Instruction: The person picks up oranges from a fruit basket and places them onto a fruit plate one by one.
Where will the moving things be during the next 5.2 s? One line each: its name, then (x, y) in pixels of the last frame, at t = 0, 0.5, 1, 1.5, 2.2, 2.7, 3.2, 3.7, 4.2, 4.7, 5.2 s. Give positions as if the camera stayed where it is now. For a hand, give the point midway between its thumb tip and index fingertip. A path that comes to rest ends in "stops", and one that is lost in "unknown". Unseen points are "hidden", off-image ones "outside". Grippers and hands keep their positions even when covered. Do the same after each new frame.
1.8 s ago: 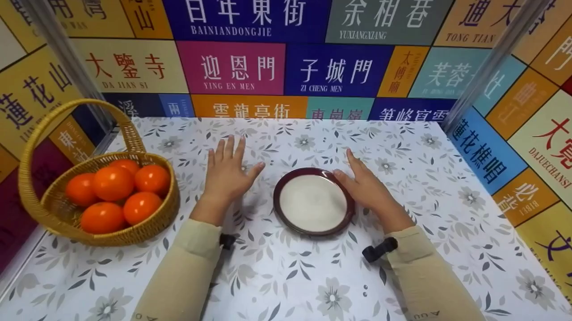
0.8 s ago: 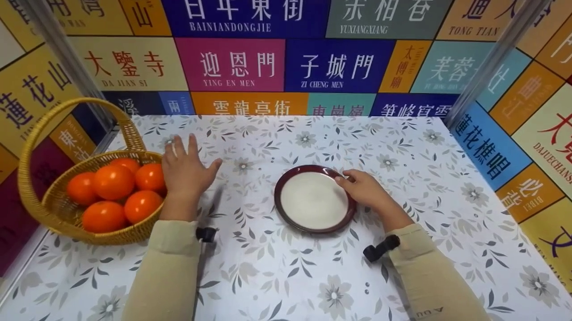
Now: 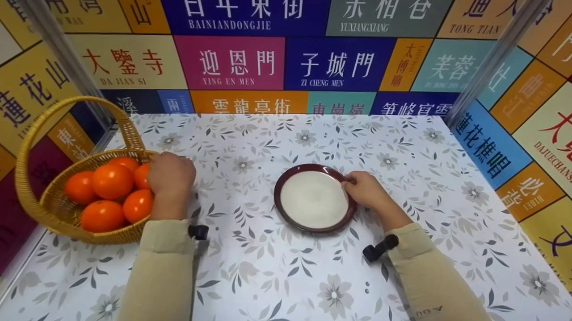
wicker basket with handle: (106, 193) (106, 194) (107, 193) (118, 188) (133, 183) (141, 181) (149, 178) (157, 175) (168, 173) (176, 171) (185, 170)
orange: (113, 180) (113, 180) (115, 180) (125, 176) (139, 171) (146, 168) (156, 165) (164, 163) (173, 160) (181, 159) (188, 157)
orange: (140, 205) (140, 205) (142, 205) (150, 202) (159, 199) (164, 197) (171, 195) (177, 192) (184, 191) (190, 190) (195, 189)
orange: (102, 216) (102, 216) (104, 215) (113, 210) (124, 203) (131, 199) (139, 196) (145, 192) (153, 189) (160, 186) (167, 184)
left hand: (180, 159) (177, 167) (179, 166) (188, 164) (201, 164) (207, 162) (215, 162) (221, 162) (229, 161) (235, 163) (242, 164)

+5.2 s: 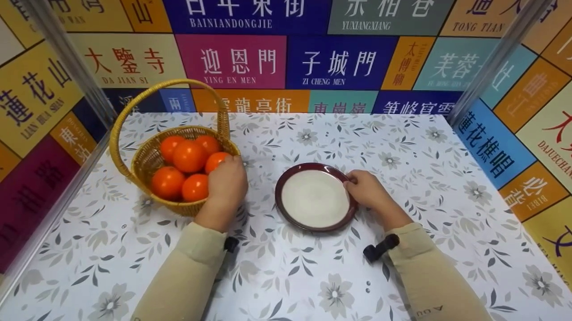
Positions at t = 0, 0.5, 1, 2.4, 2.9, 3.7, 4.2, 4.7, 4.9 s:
wicker basket with handle: (186, 169) (198, 168) (214, 165) (229, 165) stops
orange: (189, 156) (201, 155) (215, 154) (232, 154) (233, 153) (233, 152) (233, 151) (237, 149) (247, 149)
orange: (197, 188) (206, 188) (216, 186) (228, 186) (230, 186) stops
orange: (168, 183) (179, 180) (191, 176) (208, 173) stops
left hand: (243, 163) (253, 165) (264, 169) (279, 175) (261, 143) (249, 142) (249, 143) (253, 140) (258, 140)

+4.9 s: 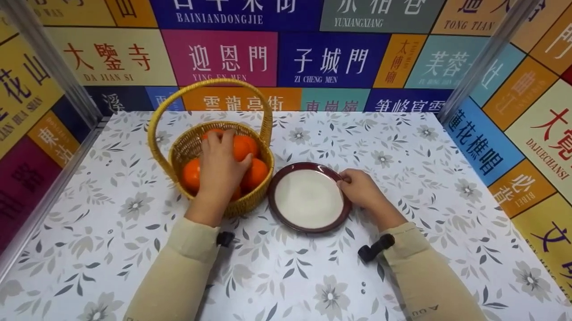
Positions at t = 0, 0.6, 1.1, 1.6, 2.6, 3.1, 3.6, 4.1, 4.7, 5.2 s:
orange: (239, 149) (263, 158) (289, 174) (295, 191) (293, 193) stops
left hand: (250, 140) (278, 148) (305, 168) (310, 185) (309, 186) (311, 183) (293, 166) (273, 155) (247, 166) (244, 177)

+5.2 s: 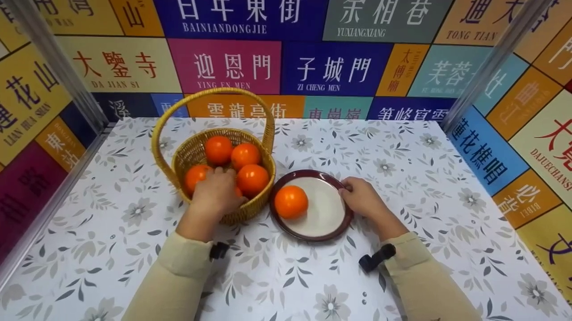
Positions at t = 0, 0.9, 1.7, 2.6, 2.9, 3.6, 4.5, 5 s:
orange: (290, 202) (290, 202) (290, 202) (290, 202) (290, 202) (305, 198) (328, 201) (328, 201)
orange: (229, 191) (229, 190) (231, 186) (255, 182) (268, 190) (283, 206) (293, 210) (293, 210)
left hand: (246, 184) (246, 187) (247, 181) (271, 176) (282, 182) (301, 197) (310, 207) (308, 204)

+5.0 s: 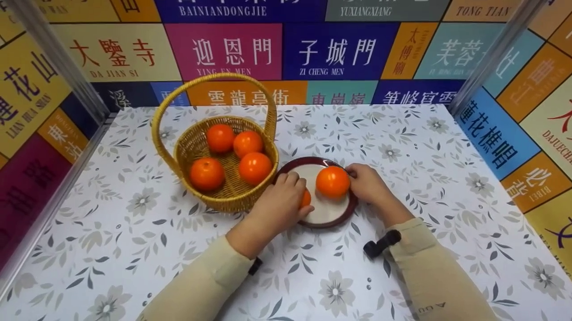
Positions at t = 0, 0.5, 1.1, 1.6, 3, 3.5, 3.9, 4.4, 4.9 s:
orange: (206, 174) (206, 174) (206, 174) (206, 174) hidden (214, 174) (217, 173) (225, 169) (235, 166)
left hand: (312, 192) (310, 184) (292, 161) (266, 150) (231, 165) (229, 166) (232, 167) (239, 165) (253, 160)

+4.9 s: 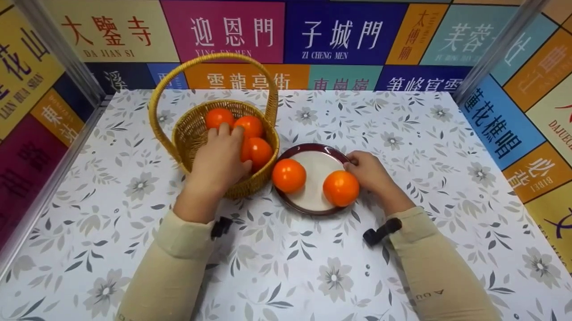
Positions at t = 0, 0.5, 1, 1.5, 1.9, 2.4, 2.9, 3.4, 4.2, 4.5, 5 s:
orange: (289, 176) (289, 176) (289, 176) (296, 167) (295, 156) (304, 149) stops
orange: (235, 151) (256, 155) (276, 171) (287, 179) (295, 183) (299, 182) (298, 181) stops
left hand: (253, 146) (274, 147) (296, 166) (302, 171) (309, 179) (309, 177) (307, 177) (307, 172) (285, 130) (275, 134) (274, 140)

